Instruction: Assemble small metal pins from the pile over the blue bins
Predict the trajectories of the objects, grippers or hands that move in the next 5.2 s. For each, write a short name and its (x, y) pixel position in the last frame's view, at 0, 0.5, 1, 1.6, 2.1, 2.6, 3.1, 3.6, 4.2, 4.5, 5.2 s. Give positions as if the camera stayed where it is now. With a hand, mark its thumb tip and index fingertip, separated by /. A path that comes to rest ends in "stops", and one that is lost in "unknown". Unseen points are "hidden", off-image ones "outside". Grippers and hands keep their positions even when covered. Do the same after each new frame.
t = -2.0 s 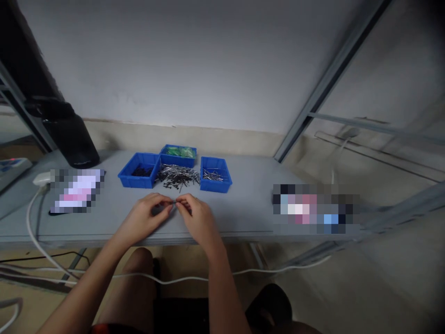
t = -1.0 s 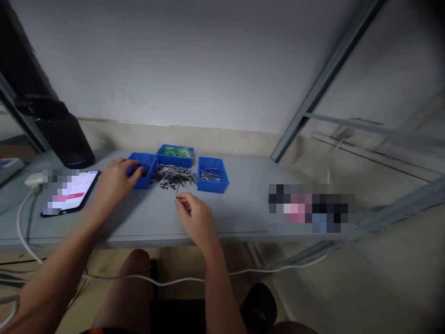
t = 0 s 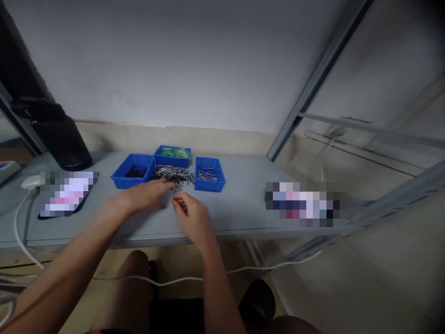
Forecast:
left hand: (160, 202)/(178, 188) (160, 187)/(163, 191) (160, 186)/(162, 190) (169, 205)/(171, 205) (168, 207)/(170, 210) (166, 203)/(168, 206) (165, 203)/(164, 207) (165, 201)/(163, 203) (167, 206)/(169, 209) (167, 205)/(166, 208) (165, 202)/(166, 203)

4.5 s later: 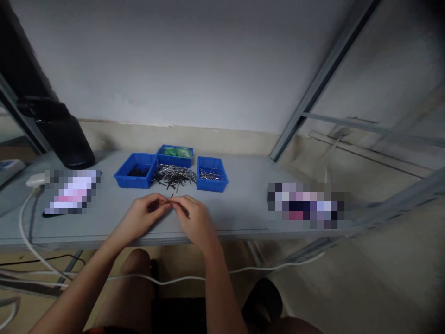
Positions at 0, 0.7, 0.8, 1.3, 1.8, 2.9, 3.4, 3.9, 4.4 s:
left hand: (169, 204)/(168, 208) (168, 201)/(169, 202) (168, 201)/(168, 202) (168, 202)/(169, 202) (167, 202)/(168, 201) (168, 205)/(169, 204) (167, 203)/(169, 201) (169, 209)/(170, 211) (139, 174)/(142, 172)
right hand: (176, 204)/(166, 202) (176, 205)/(171, 202) (175, 205)/(171, 203) (176, 203)/(172, 205) (176, 204)/(173, 205) (178, 203)/(173, 203) (174, 208)/(169, 209) (177, 203)/(173, 205) (178, 202)/(174, 194)

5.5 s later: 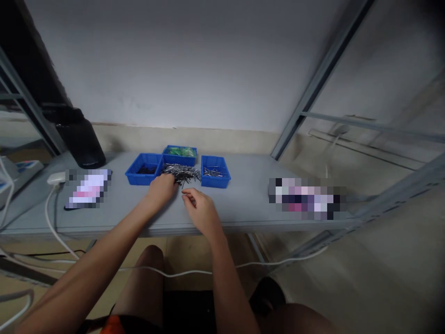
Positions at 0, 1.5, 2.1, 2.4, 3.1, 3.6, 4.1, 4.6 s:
left hand: (174, 183)/(173, 186) (179, 199)/(180, 201) (177, 198)/(177, 201) (177, 198)/(176, 201) (176, 196)/(176, 197) stops

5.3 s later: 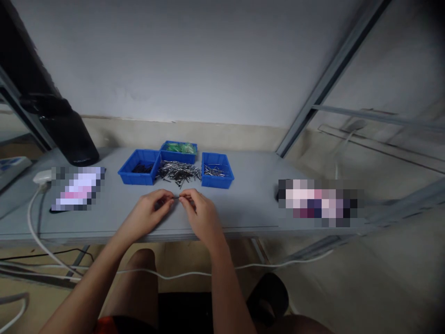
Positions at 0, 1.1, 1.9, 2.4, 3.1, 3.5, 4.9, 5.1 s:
left hand: (173, 200)/(175, 201) (174, 202)/(176, 204) (171, 198)/(173, 198) (172, 200)/(173, 199) (172, 200)/(172, 201) (172, 203)/(173, 200) (170, 186)/(173, 185) (170, 186)/(171, 189)
right hand: (182, 199)/(178, 198) (182, 199)/(179, 199) (182, 200)/(178, 199) (178, 205)/(174, 206) (183, 198)/(179, 199) (180, 202)/(175, 202) (183, 198)/(176, 196) (183, 198)/(177, 197)

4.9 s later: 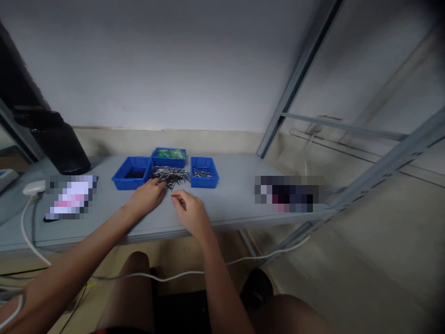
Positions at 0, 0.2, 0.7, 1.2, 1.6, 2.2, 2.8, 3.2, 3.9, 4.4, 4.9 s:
left hand: (163, 190)/(165, 189) (162, 190)/(164, 193) (156, 191)/(163, 194) (167, 203)/(171, 203) (168, 203)/(172, 197) (166, 202)/(168, 204) (167, 203)/(168, 206) (167, 204)/(168, 206) (167, 204)/(169, 206) (166, 200)/(166, 201) (163, 197)/(163, 200)

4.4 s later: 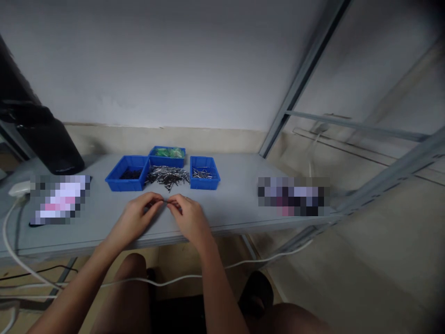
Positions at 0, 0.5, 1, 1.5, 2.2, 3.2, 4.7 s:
small dark metal pin: (165, 201) (163, 203) (162, 207) (164, 209) (166, 207) (165, 210) (165, 212)
left hand: (162, 203)/(163, 204) (159, 200)/(159, 203) (162, 207)/(161, 209) (162, 212)/(163, 213) (161, 209)/(162, 209) (161, 212)/(162, 214) (163, 216)/(166, 218)

